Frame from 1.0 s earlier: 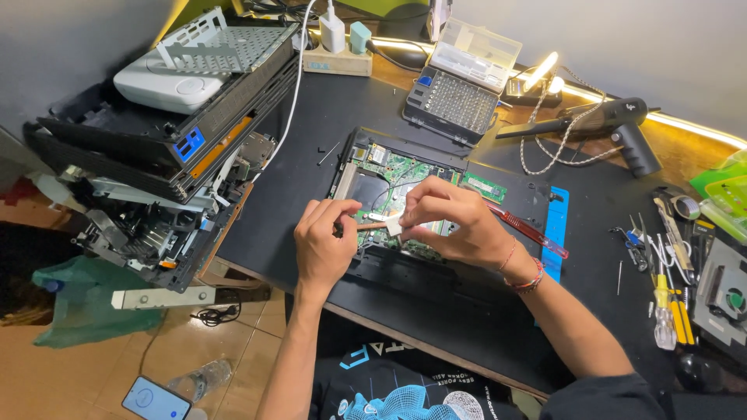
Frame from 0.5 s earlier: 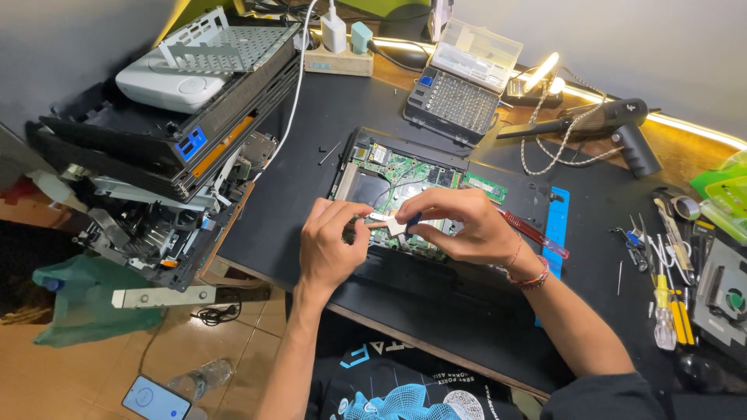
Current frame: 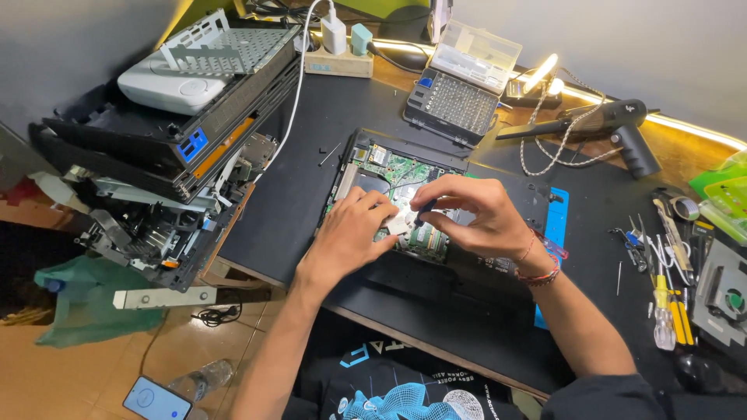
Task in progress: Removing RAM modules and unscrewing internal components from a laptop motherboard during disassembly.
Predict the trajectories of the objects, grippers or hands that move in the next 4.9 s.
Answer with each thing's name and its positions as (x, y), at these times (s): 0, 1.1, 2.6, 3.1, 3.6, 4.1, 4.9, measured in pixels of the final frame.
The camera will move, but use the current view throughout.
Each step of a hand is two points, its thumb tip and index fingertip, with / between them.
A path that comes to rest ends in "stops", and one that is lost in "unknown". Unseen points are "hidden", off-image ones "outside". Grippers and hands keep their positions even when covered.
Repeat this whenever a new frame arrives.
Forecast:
blue precision screwdriver: (423, 212) (432, 206) (430, 208) (411, 214) (415, 215) (431, 205) (656, 248)
left hand: (394, 235)/(390, 221) (391, 222)/(384, 226) (399, 218)/(394, 219) (379, 212)/(383, 210) (383, 223)/(390, 219) (414, 233)/(413, 228) (558, 263)/(571, 260)
right hand: (422, 215)/(412, 206) (432, 203)/(425, 194) (426, 211)/(421, 192) (409, 223)/(405, 207) (410, 223)/(409, 205) (429, 209)/(431, 190) (654, 228)/(672, 214)

